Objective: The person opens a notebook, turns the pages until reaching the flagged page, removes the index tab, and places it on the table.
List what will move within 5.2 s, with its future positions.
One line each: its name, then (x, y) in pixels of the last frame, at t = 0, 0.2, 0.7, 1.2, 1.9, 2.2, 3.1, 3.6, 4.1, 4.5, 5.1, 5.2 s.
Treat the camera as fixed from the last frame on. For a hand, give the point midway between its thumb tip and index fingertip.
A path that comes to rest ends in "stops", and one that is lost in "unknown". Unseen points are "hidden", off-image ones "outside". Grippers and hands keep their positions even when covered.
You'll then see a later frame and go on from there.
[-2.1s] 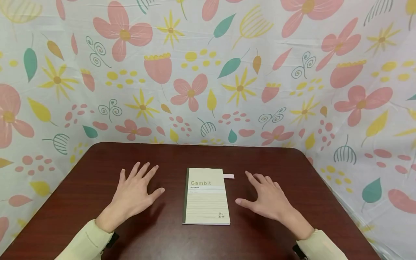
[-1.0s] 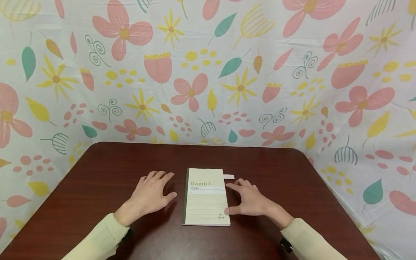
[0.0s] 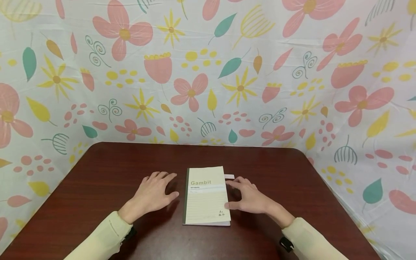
cream Gambit notebook: (206, 196) (206, 195) (206, 194) (205, 193) (203, 194) (203, 194) (202, 194) (199, 194) (195, 194) (191, 193) (186, 194) (186, 194)
left hand: (183, 184) (183, 184) (183, 183) (181, 182) (174, 175) (171, 171) (164, 163) (161, 162) (163, 164) (165, 165) (159, 176) (158, 177)
right hand: (232, 193) (232, 189) (229, 184) (223, 178) (211, 173) (207, 173) (193, 177) (190, 181) (188, 184) stops

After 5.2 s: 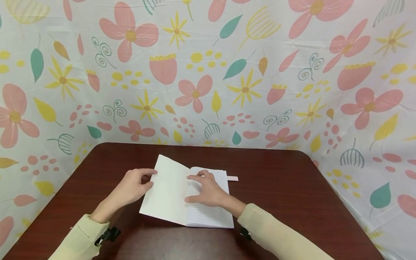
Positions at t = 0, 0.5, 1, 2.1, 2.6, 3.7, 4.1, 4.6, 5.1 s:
left hand: (162, 178) (160, 182) (161, 186) stops
right hand: (193, 188) (206, 191) (225, 199) (230, 199) (229, 200) (227, 201) (226, 199) (224, 198) (223, 195)

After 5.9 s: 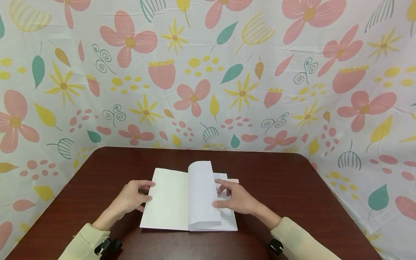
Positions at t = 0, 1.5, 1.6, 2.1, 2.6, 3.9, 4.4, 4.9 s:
right hand: (221, 192) (209, 187) (207, 187) (201, 188) (191, 189) (173, 196) (177, 195) (196, 197)

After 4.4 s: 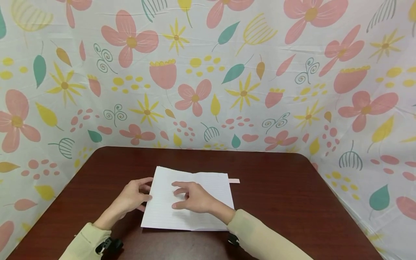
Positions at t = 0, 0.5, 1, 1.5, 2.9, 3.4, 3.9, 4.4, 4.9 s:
right hand: (178, 195) (197, 197) (219, 200) (235, 202) (236, 202) (234, 203) (234, 204) (231, 203) (225, 202)

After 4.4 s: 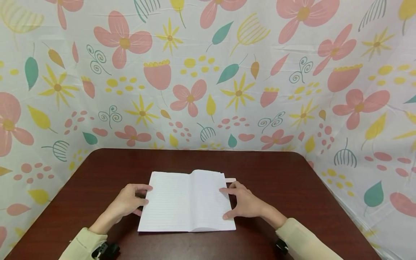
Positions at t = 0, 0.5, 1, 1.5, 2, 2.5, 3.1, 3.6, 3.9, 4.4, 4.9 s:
right hand: (227, 203) (222, 202) (216, 197) (210, 195) (204, 192) (205, 189) (205, 185) (203, 180) (203, 178) (199, 181) (193, 184)

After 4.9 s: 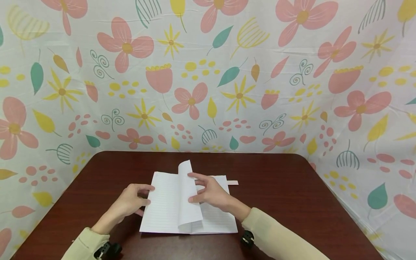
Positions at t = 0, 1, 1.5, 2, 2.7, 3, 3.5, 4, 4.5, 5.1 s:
right hand: (194, 186) (181, 187) (175, 194) (175, 199) (190, 193) (205, 195) (228, 199) (237, 204) (236, 206) (234, 207)

